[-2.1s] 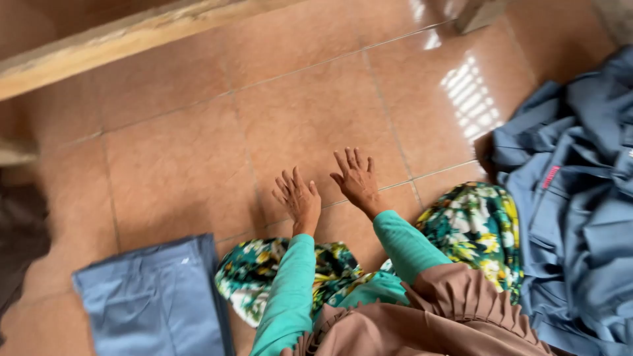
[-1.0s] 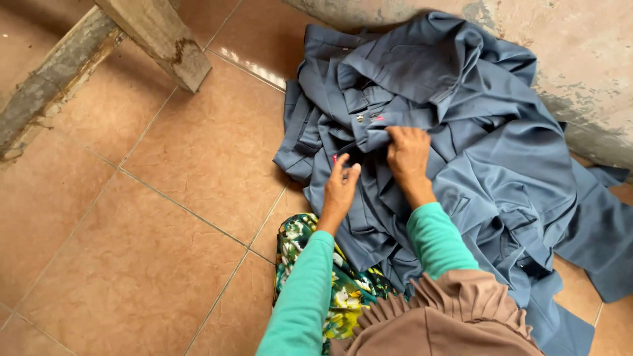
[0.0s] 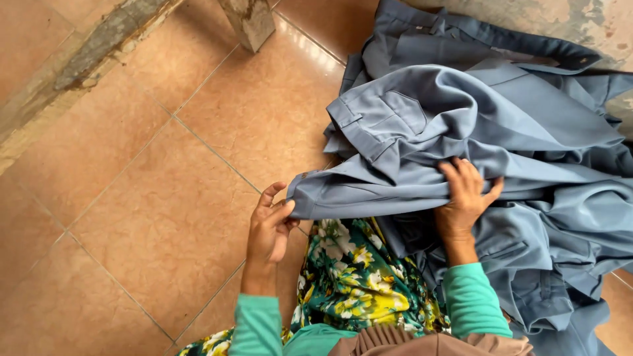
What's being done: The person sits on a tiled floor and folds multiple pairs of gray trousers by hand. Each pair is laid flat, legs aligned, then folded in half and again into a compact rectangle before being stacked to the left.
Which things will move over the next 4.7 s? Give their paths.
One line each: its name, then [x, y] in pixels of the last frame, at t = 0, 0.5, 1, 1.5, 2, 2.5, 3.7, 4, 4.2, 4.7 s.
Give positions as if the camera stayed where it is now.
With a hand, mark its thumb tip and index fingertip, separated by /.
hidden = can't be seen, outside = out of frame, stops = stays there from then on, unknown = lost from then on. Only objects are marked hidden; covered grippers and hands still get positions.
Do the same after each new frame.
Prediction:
gray-blue trousers: [465, 143] [412, 159] [411, 150] [381, 154] [381, 170] [332, 178] [199, 251] [180, 271] [185, 276] [189, 266]
left hand: [292, 204]/[284, 185] [249, 182]/[247, 176] [296, 214]/[292, 204] [245, 192]/[235, 175] [237, 180]/[217, 171] [176, 215]/[155, 211] [187, 305]/[203, 299] [191, 312]/[197, 310] [193, 317]/[186, 322] [141, 322]/[143, 329]
right hand: [440, 178]/[441, 165] [426, 118]/[417, 77] [317, 139]/[316, 119] [289, 137]/[272, 125] [304, 205]/[303, 193] [283, 201]/[286, 197] [226, 272]/[218, 266] [197, 281]/[189, 279] [193, 290]/[184, 291] [271, 262]/[250, 250]

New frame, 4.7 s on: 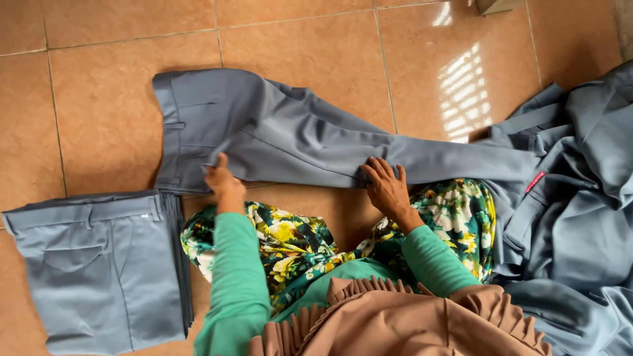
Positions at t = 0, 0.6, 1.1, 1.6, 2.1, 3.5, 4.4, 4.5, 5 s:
gray-blue trousers: [316, 138] [266, 130] [260, 133] [265, 131] [281, 127] [295, 140] [283, 133] stops
left hand: [220, 151]/[211, 158] [161, 151]/[124, 160] [241, 163]/[241, 167] [234, 151]/[232, 166] [227, 132]/[206, 126] [293, 189]/[294, 164] [381, 202]/[385, 193] [375, 199]/[374, 198] [283, 168]/[279, 153]
right hand: [369, 188]/[362, 166] [398, 152]/[401, 131] [404, 123]/[411, 118] [412, 130]/[438, 112] [436, 103]/[478, 64] [448, 165]/[450, 155] [303, 143]/[320, 106] [319, 142]/[333, 116] [390, 157]/[400, 146]

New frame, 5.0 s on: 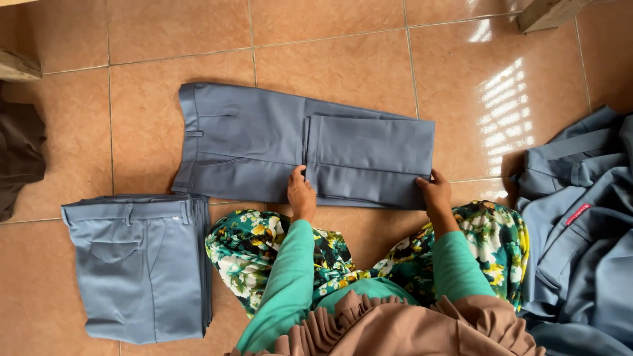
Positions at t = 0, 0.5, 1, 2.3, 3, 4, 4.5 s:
gray-blue trousers: [305, 150] [303, 151] [307, 148] [361, 157] [356, 160] [345, 160] [350, 152]
left hand: [306, 181]/[303, 167] [304, 187]/[294, 176] [335, 142]/[329, 134] [298, 159]/[299, 168] [318, 195]/[290, 190] [359, 163]/[352, 148] [311, 184]/[301, 188]
right hand: [415, 176]/[427, 166] [417, 183]/[426, 171] [418, 184]/[429, 172] [340, 183]/[345, 163] [372, 228]/[379, 189] [379, 194]/[383, 185] [387, 200]/[392, 183]

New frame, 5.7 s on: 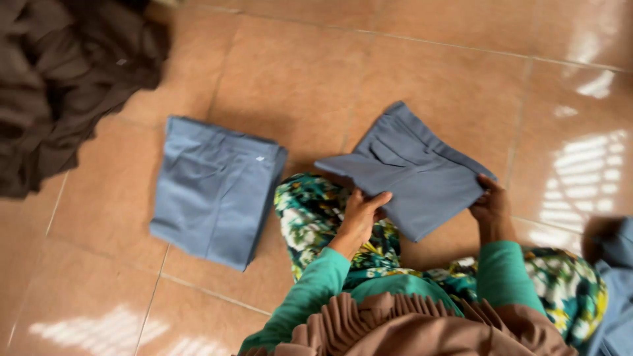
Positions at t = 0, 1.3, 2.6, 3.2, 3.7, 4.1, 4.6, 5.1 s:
gray-blue trousers: [410, 173] [194, 198] [246, 164] stops
left hand: [395, 191]/[374, 178] [215, 249]/[197, 255] [307, 163]/[289, 147] [392, 164]/[383, 141] [520, 211]/[526, 184] [613, 277]/outside [626, 276]/[623, 269] [620, 206]/[584, 151]
right hand: [481, 173]/[484, 183] [266, 160]/[274, 141] [345, 156]/[353, 132] [429, 167]/[446, 148] [551, 215]/[578, 206] outside outside [538, 225]/[549, 204]

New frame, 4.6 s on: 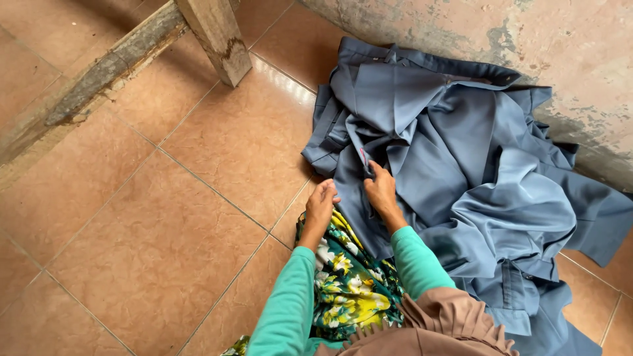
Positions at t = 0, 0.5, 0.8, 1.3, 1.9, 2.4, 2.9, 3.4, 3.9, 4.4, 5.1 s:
gray-blue trousers with red tag: [376, 193] [331, 206] [324, 214] [318, 212] [325, 216] [305, 227] [261, 233] [233, 225] [174, 253] [167, 283] [154, 306]
left hand: [333, 188]/[332, 181] [266, 184]/[225, 175] [260, 220]/[245, 209] [252, 239]/[244, 228] [254, 244]/[227, 215] [201, 249]/[194, 237] [132, 260]/[127, 249] [80, 283]/[74, 272] outside [163, 305]/[185, 304] outside
right hand: [369, 180]/[368, 160] [259, 245]/[250, 223] [257, 267]/[246, 256] [262, 200]/[260, 199] [254, 221]/[248, 220] [289, 191]/[286, 183] [235, 212]/[221, 199] [257, 176]/[260, 165] [216, 261]/[213, 262] [208, 305]/[203, 301] [253, 247]/[248, 249]

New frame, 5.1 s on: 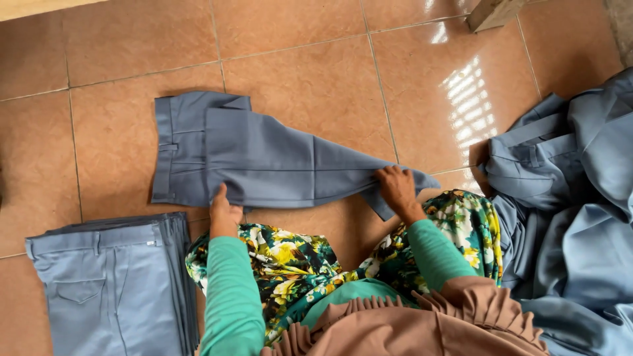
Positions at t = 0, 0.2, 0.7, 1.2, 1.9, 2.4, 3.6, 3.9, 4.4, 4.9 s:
gray-blue trousers with red tag: [282, 158] [283, 144] [284, 156] [286, 157] [285, 155] [285, 156] [299, 157] [288, 160] [294, 154] [294, 154]
left hand: [221, 175]/[222, 190] [189, 138]/[200, 134] [203, 182]/[206, 189] [294, 201]/[296, 195] [295, 196]/[291, 199] [299, 204]/[296, 193] [293, 169]/[305, 170] [297, 180]/[290, 174] [333, 179]/[329, 156] [315, 189]/[307, 169]
right hand: [383, 180]/[377, 177] [405, 139]/[399, 136] [397, 210]/[385, 201] [401, 184]/[419, 169] [402, 183]/[420, 168] [395, 175]/[418, 173] [342, 169]/[351, 138] [378, 169]/[382, 158] [337, 169]/[341, 151] [402, 174]/[422, 155]

